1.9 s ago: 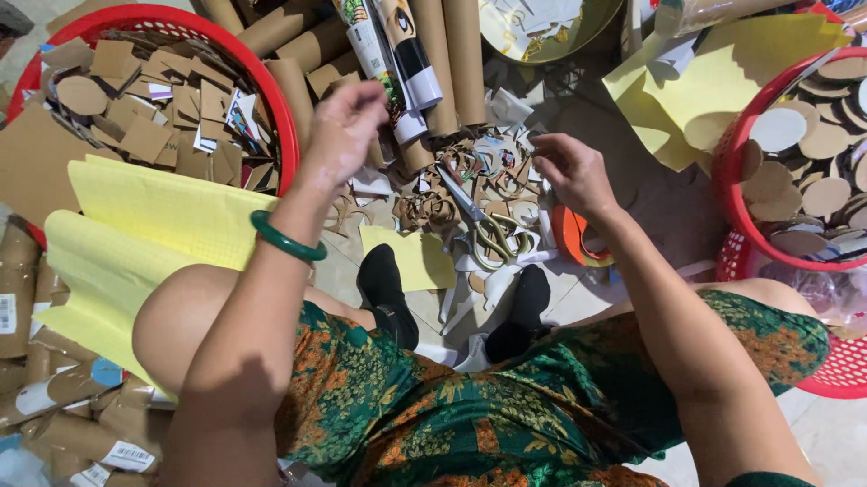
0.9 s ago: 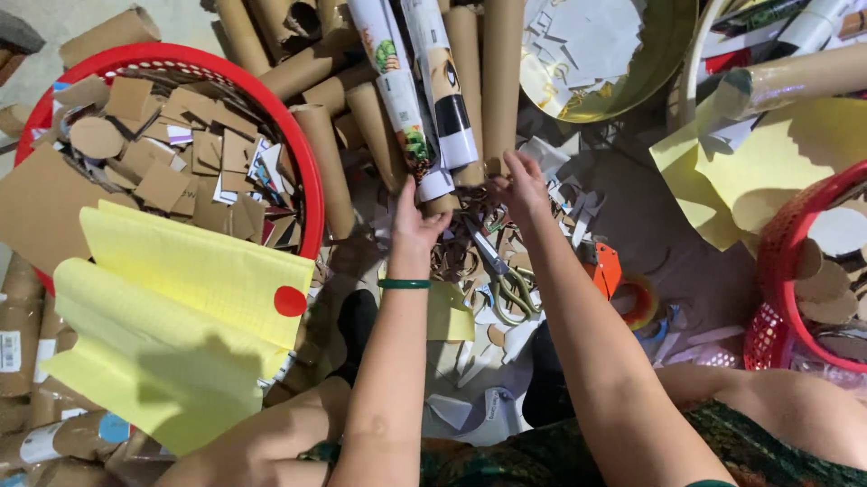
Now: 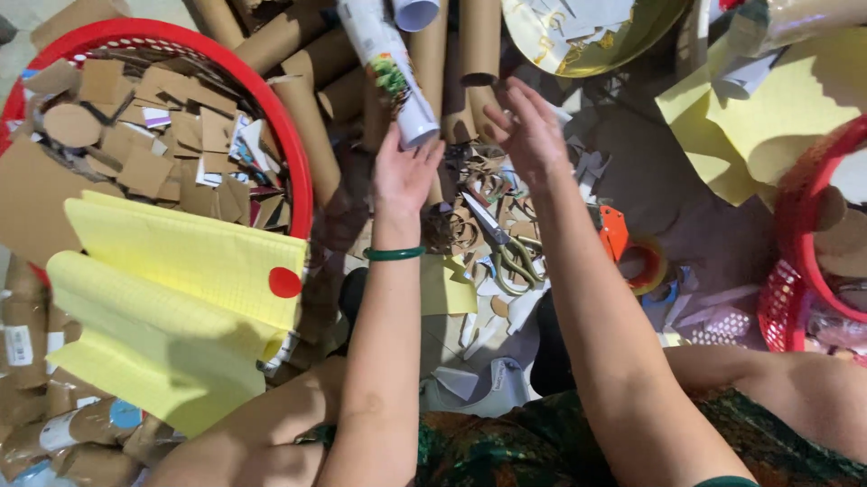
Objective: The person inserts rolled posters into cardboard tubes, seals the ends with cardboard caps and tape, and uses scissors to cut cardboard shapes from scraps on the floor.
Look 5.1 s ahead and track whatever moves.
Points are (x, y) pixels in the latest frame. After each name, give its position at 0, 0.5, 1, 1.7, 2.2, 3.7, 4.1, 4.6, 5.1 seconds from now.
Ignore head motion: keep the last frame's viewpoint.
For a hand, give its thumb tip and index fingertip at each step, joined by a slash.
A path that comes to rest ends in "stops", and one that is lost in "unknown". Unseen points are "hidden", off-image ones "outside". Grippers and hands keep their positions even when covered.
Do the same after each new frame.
colorful rolled poster: (386, 68) (375, 38) (323, 137) stops
scissors with brass handles: (501, 246) (501, 246) (491, 210) (498, 200) (490, 250) (477, 254) (483, 224) (481, 212) (481, 212)
long cardboard tube: (480, 41) (451, 22) stops
short cardboard tube: hidden hidden (408, 161) (408, 161) (402, 157) (383, 173) stops
left hand: (390, 125)/(412, 114) (388, 126)/(407, 121) (446, 178)/(444, 176) (476, 162)/(474, 173) (412, 169)/(415, 165) (402, 209)/(401, 201) (440, 219)/(434, 210) (386, 197)/(388, 189) (318, 235)/(322, 225)
right hand: (516, 91)/(508, 78) (505, 151)/(513, 133) (477, 206)/(500, 177) (484, 226)/(499, 198) (472, 238)/(485, 242) (451, 234)/(471, 241) (489, 185)/(500, 202) (456, 170)/(464, 157) (325, 194)/(323, 190)

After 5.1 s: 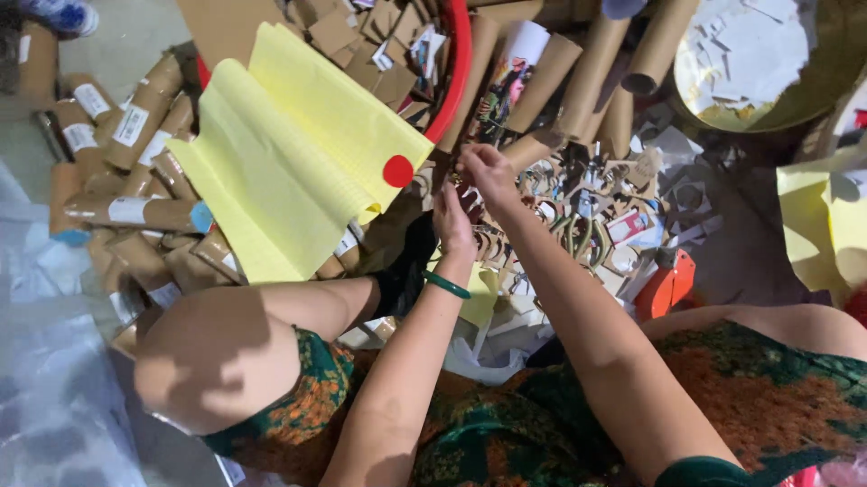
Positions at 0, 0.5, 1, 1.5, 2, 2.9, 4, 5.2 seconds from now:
large folded yellow sheet: (298, 152) (294, 159) (330, 115) (623, 11) (632, 66) (773, 36) (787, 175) outside
small red disc: (397, 170) (407, 174) (469, 140) (443, 128) (418, 115) stops
left hand: (446, 183)/(448, 179) (411, 184)/(422, 185) (474, 152)/(483, 156) (452, 143)/(459, 148) (496, 143)/(509, 130) (761, 191)/(760, 121) (634, 120)/(670, 126) (641, 178)/(675, 148)
right hand: (467, 153)/(464, 149) (432, 151)/(444, 142) (490, 106)/(487, 100) (735, 53)/(734, 47) (817, 92)/(800, 84) (674, 201)/(670, 190) (711, 213)/(735, 167) (866, 109)/(859, 104)

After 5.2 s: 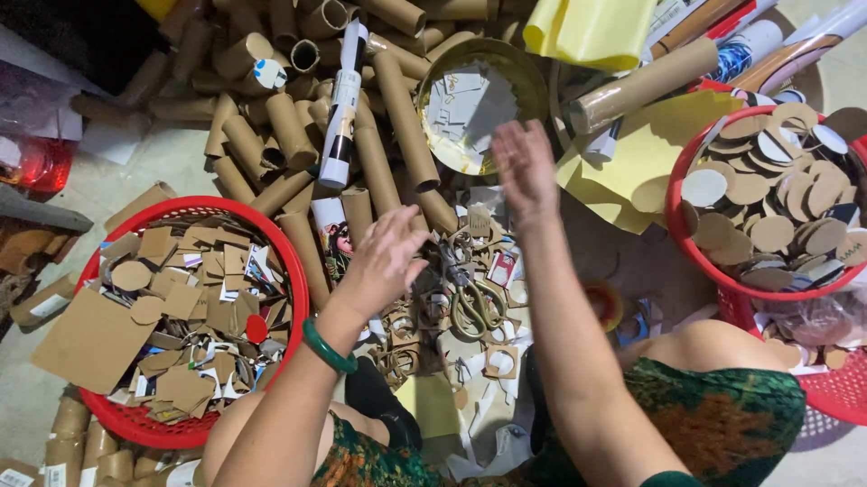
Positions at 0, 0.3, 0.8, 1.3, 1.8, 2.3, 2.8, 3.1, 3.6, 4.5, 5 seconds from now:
left hand: (424, 264)/(424, 236) (407, 222)/(401, 196) (384, 197)/(396, 152) (352, 231)/(361, 176) (287, 234)/(306, 187) (259, 268)/(282, 207) (345, 228)/(356, 193) (374, 222)/(384, 185) (273, 305)/(283, 307) (325, 294)/(338, 308) (333, 315)/(312, 304)
right hand: (526, 130)/(533, 121) (429, 177)/(428, 164) (412, 226)/(416, 173) (377, 282)/(374, 214) (315, 286)/(317, 219) (276, 296)/(278, 229) (352, 277)/(357, 219) (390, 238)/(386, 189) (388, 209)/(378, 202) (367, 303)/(362, 296) (353, 296)/(347, 292)

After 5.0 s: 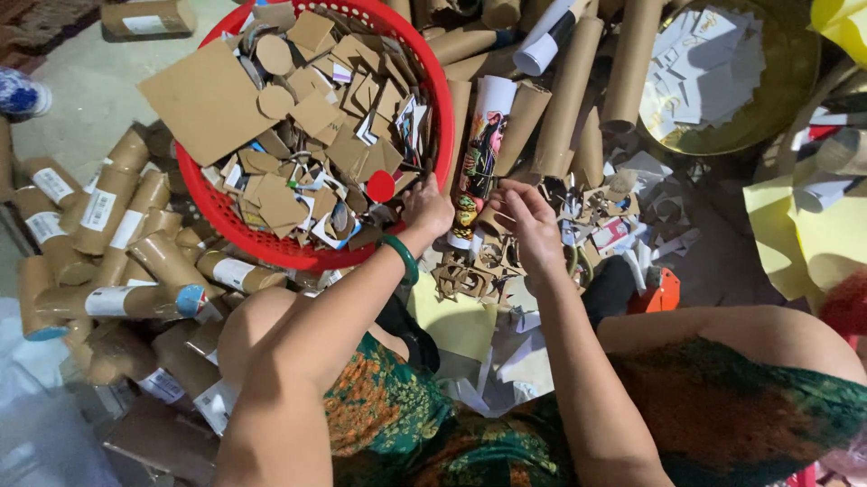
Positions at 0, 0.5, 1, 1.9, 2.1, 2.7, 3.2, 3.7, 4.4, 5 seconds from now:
colorful rolled poster: (478, 160) (478, 160) (478, 160) (478, 160) (478, 160) (563, 150) (623, 20) outside outside (765, 36)
black and white rolled poster: (550, 35) (550, 35) (550, 35) (550, 35) (550, 35) (550, 35) (550, 35) outside outside (742, 45)
left hand: (447, 195)/(430, 173) (466, 245)/(464, 226) (432, 230)/(429, 195) (404, 178)/(395, 177) (424, 176)/(420, 175) (494, 196)/(495, 180) (539, 173)/(518, 138) (530, 137)/(519, 114) (542, 100)/(530, 78) (591, 134)/(584, 89)
right hand: (511, 193)/(501, 185) (506, 199)/(497, 192) (477, 209)/(471, 201) (499, 199)/(496, 187) (515, 193)/(514, 181) (513, 204)/(547, 174) (540, 117)/(561, 93) (547, 52)/(561, 57) (579, 163)/(575, 131) (608, 169)/(614, 135)

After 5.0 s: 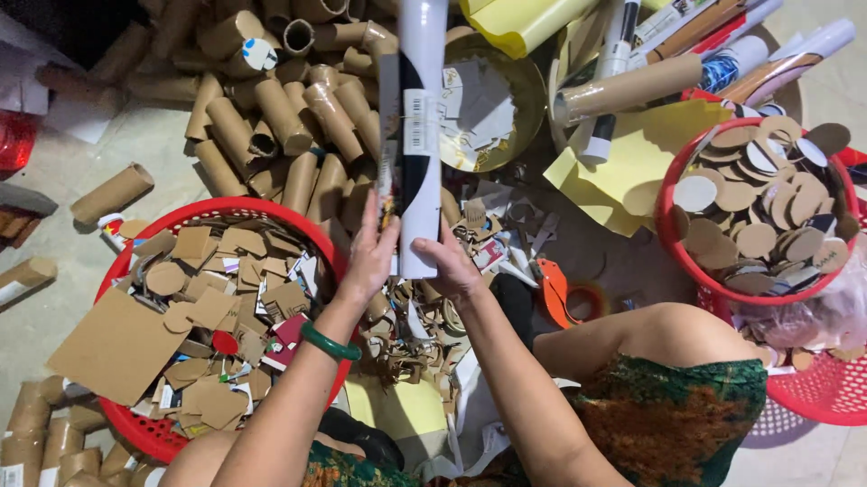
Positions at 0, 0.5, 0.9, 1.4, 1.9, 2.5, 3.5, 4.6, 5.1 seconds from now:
colorful rolled poster: (387, 162) (609, 95) (600, 92) (607, 111) (567, 124) (620, 110) (601, 94) stops
black and white rolled poster: (421, 135) (645, 105) (648, 127) (677, 112) (630, 130) stops
scissors with brass handles: (468, 298) (468, 298) (468, 298) (468, 298) (468, 298) (468, 298) (446, 258) (316, 244) (291, 221)
left hand: (393, 219)/(368, 189) (431, 190)/(430, 165) (435, 189)/(443, 167) (461, 199)/(473, 177) (414, 183)/(426, 168) (426, 196)/(444, 175) (303, 229)/(319, 216) (371, 270)/(353, 246) (323, 223)/(321, 220)
right hand: (417, 242)/(417, 205) (603, 148)/(587, 129) (615, 156)/(586, 142) (626, 160)/(589, 148) (602, 152)/(577, 144) (611, 135)/(572, 120) (445, 273)/(456, 240) (309, 234)/(317, 219) (349, 232)/(327, 221)

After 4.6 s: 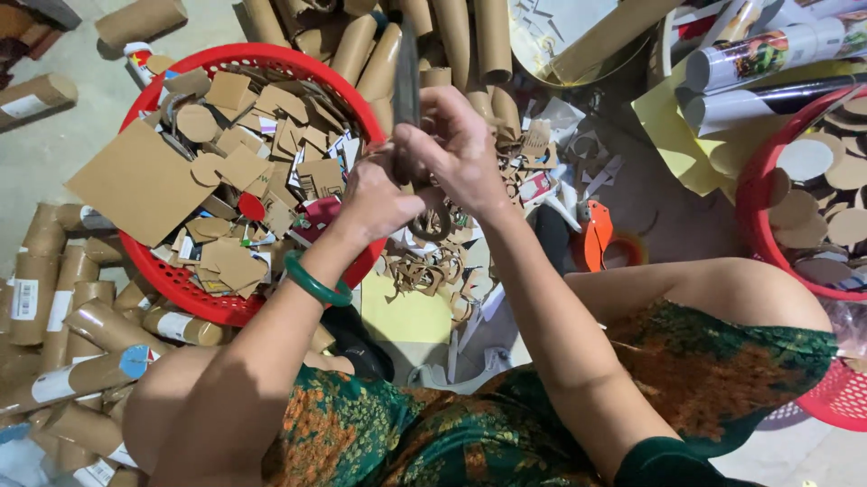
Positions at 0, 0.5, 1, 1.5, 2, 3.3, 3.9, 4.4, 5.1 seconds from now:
scissors with brass handles: (412, 146) (411, 76) (445, 154) (453, 141) (453, 149) (452, 142) (428, 137) (352, 152) (329, 169)
round gold tin of paper pieces: (576, 35) (576, 35) (580, 8) outside (839, 24) (825, 36) stops
long cardboard tube: (455, 47) (455, 47) (455, 47) (455, 47) (455, 47) (538, 44) (592, 22) (565, 40) (565, 40)
tape-wrapped cardboard tube: (610, 38) (610, 38) (610, 38) outside outside hidden hidden hidden hidden
short cardboard tube: (496, 195) (496, 195) (496, 195) (496, 195) (496, 195) (496, 195) (487, 162) (512, 166) (512, 166)
medium cardboard tube: (476, 134) (476, 134) (476, 134) (476, 134) (476, 134) (476, 134) (476, 134) (476, 134) (364, 127)
left hand: (442, 192)/(426, 161) (398, 127)/(394, 122) (421, 201)/(408, 207) (425, 202)/(416, 208) (421, 204)/(414, 210) (420, 192)/(413, 201) (406, 190)/(404, 193) (373, 191)/(366, 193) (374, 204)/(358, 207)
right hand: (395, 134)/(406, 118) (431, 143)/(404, 125) (546, 103)/(554, 110) (583, 82)/(590, 78) (735, 67)/(718, 72) (491, 144)/(526, 127) (488, 138)/(520, 109) (446, 161)/(448, 132) (412, 213)/(424, 169)

